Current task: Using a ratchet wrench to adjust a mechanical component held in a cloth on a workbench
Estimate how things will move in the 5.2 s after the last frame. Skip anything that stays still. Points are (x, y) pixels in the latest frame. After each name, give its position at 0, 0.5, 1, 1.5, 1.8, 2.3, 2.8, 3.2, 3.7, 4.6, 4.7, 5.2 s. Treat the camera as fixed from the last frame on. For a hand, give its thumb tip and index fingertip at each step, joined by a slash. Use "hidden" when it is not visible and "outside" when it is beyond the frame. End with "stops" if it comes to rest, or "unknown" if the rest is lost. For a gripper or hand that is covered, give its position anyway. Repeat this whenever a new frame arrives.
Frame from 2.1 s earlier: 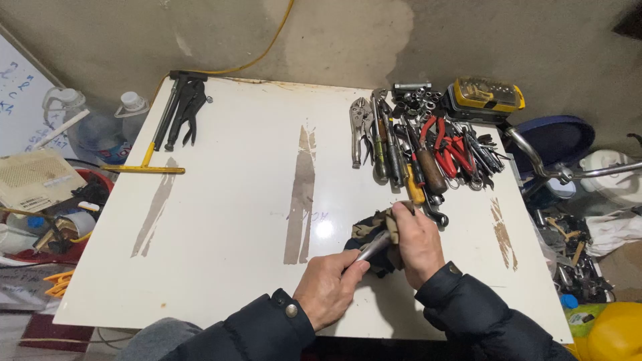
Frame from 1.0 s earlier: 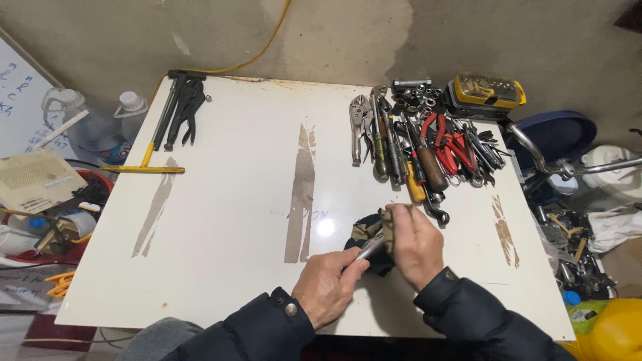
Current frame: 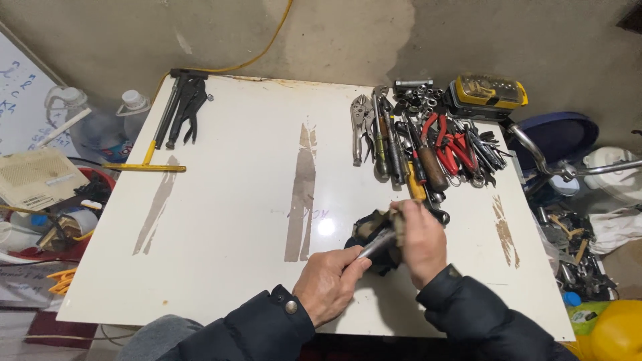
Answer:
camouflage cloth: (379, 237) (383, 242) (371, 228) (378, 235) (364, 232) (366, 232) (385, 244) (364, 232) (367, 235) (373, 237) stops
right hand: (410, 204)/(390, 211) (401, 204)/(380, 212) (375, 222)/(388, 197) (403, 200)/(389, 222) (374, 221)/(381, 202) (376, 220)/(386, 200) (393, 200)/(377, 214) (373, 222)/(380, 202) (384, 213)/(378, 212) (396, 203)/(385, 205) stops

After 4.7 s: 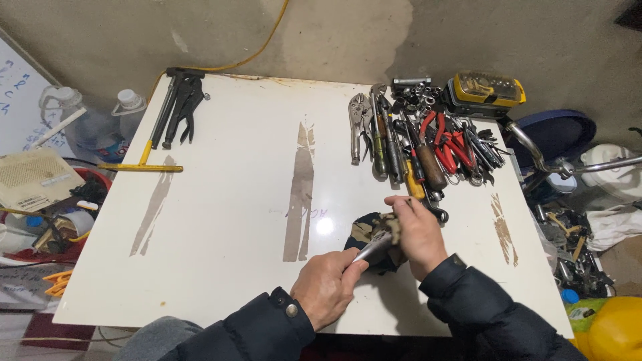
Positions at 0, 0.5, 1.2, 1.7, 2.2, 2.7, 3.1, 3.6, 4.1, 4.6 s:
metal ratchet wrench: (360, 256) (361, 255) (357, 251) (347, 235) (336, 227) (337, 218) (346, 240) (346, 246) (360, 261) (355, 269)
camouflage cloth: (376, 238) (372, 236) (379, 227) (389, 232) (376, 237) (392, 229) (400, 209) (381, 215) (376, 225) (380, 222)
left hand: (363, 263)/(349, 277) (361, 262)/(347, 276) (363, 258)/(366, 255) (376, 238)/(356, 224) (358, 231)/(348, 238) (351, 219)/(354, 233) (350, 224)/(353, 246) (348, 228)/(353, 246) (365, 245)/(374, 268) (362, 244)/(372, 268)
right hand: (398, 201)/(384, 203) (395, 202)/(384, 203) (375, 212)/(384, 196) (403, 201)/(389, 191) (384, 242)/(381, 206) (422, 214)/(415, 193) (425, 192)/(408, 176) (368, 243)/(377, 186) (382, 209)/(378, 204) (371, 226)/(368, 210)

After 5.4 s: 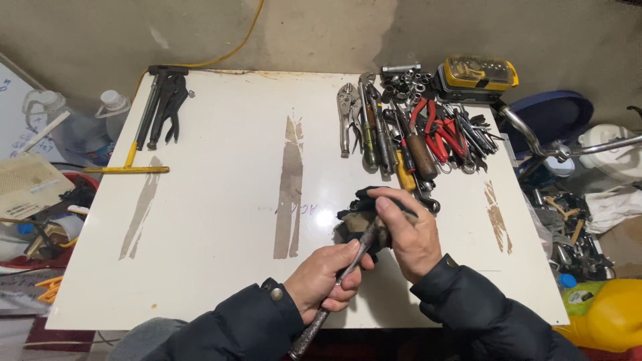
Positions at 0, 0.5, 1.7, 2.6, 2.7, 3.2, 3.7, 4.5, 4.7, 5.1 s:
metal ratchet wrench: (353, 264) (348, 259) (366, 243) (365, 245) (365, 245) (370, 241) (372, 238) (363, 237) (363, 245) (365, 245)
camouflage cloth: (362, 221) (366, 212) (378, 227) (362, 219) (362, 219) (373, 216) (371, 223) (362, 218) (359, 226) (365, 228)
left hand: (359, 239)/(369, 267) (351, 233)/(362, 259) (363, 250)/(365, 273) (364, 251)/(365, 276) (363, 252)/(360, 277) (367, 247)/(366, 274) (365, 241)/(368, 273) (361, 240)/(359, 272) (363, 251)/(358, 276) (364, 250)/(359, 277)
right hand: (380, 201)/(367, 196) (369, 222)/(358, 197) (401, 189)/(374, 202) (379, 221)/(366, 201) (374, 219)/(365, 206) (415, 190)/(385, 181) (410, 186)/(376, 194) (388, 215)/(377, 195) (381, 210)/(369, 203) (397, 197)/(371, 202)

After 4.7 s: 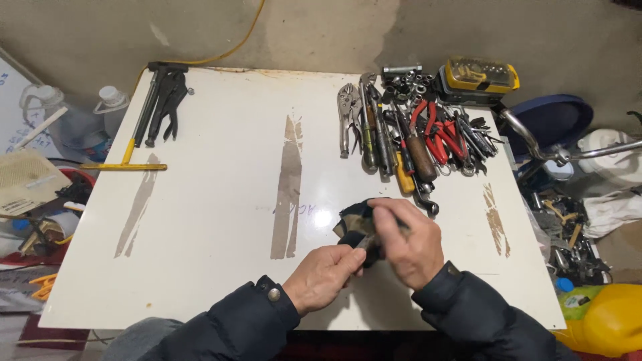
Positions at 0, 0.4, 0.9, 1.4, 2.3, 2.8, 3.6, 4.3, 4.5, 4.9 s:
metal ratchet wrench: (362, 246) (364, 246) (363, 247) (361, 247) (364, 245) (358, 244) (362, 247) (357, 249) (363, 247) (350, 265)
camouflage cloth: (358, 227) (364, 229) (371, 234) (357, 230) (373, 230) (358, 221) (358, 231) (350, 231) (359, 238) (373, 246)
left hand: (362, 252)/(357, 278) (363, 251)/(358, 278) (362, 253)/(356, 279) (361, 252)/(357, 278) (362, 251)/(358, 277) (358, 239)/(353, 273) (360, 253)/(353, 279) (361, 250)/(343, 279) (361, 253)/(353, 279) (349, 281)/(326, 297)
right hand: (381, 211)/(369, 204) (397, 199)/(371, 203) (394, 194)/(370, 208) (376, 209)/(368, 207) (398, 198)/(370, 199) (367, 229)/(362, 204) (382, 212)/(368, 206) (352, 227)/(357, 211) (366, 214)/(364, 221) (384, 201)/(379, 213)

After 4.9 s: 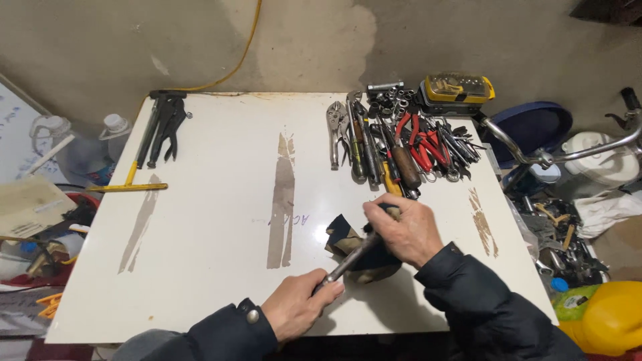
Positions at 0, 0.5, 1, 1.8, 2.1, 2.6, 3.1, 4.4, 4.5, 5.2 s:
metal ratchet wrench: (341, 269) (344, 268) (346, 263) (349, 259) (342, 246) (329, 229) (327, 232) (342, 252) (342, 252) (342, 261)
camouflage cloth: (360, 249) (353, 236) (354, 247) (355, 244) (378, 218) (393, 205) (374, 220) (376, 224) (371, 224) (372, 238)
left hand: (340, 284)/(319, 300) (341, 279)/(332, 303) (336, 279)/(326, 299) (334, 279)/(321, 299) (330, 266)/(323, 293) (321, 253)/(318, 280) (320, 253)/(312, 283) (337, 265)/(322, 293) (337, 266)/(320, 293) (339, 272)/(323, 296)
right hand: (367, 206)/(365, 218) (352, 224)/(356, 215) (372, 210)/(365, 206) (371, 203)/(365, 210) (424, 165)/(404, 175) (421, 182)/(408, 173) (385, 244)/(393, 234) (407, 180)/(391, 178) (388, 186)/(365, 181) (393, 193)/(380, 196)

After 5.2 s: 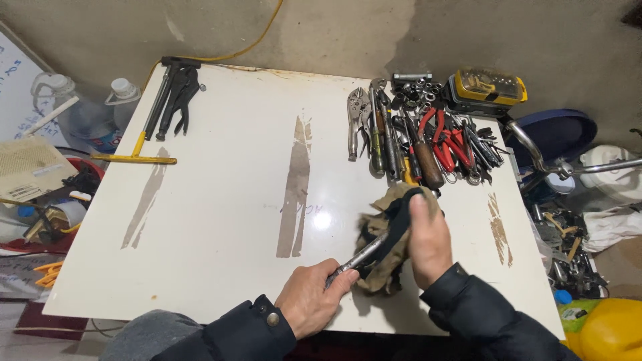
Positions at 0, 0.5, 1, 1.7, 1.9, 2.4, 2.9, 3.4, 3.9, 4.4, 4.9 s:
metal ratchet wrench: (356, 260) (360, 261) (355, 261) (354, 260) (358, 261) (357, 263) (357, 264) (359, 261) (357, 258) (370, 257) (373, 255)
camouflage cloth: (391, 240) (397, 248) (390, 246) (390, 247) (397, 250) (392, 250) (399, 246) (399, 247) (394, 241) (403, 220) (403, 233)
left hand: (353, 271)/(333, 294) (353, 277)/(331, 283) (350, 275)/(328, 282) (348, 276)/(325, 283) (353, 277)/(327, 278) (350, 279)/(328, 284) (355, 279)/(331, 282) (355, 277)/(331, 276) (358, 269)/(345, 271) (358, 259)/(368, 287) (360, 261)/(364, 287)
right hand: (420, 196)/(403, 196) (417, 206)/(400, 211) (423, 207)/(408, 203) (425, 206)/(402, 207) (423, 203)/(403, 211) (428, 208)/(411, 215) (444, 207)/(420, 211) (425, 201)/(418, 214) (436, 195)/(422, 195) (456, 182)/(411, 173) (453, 182)/(413, 183)

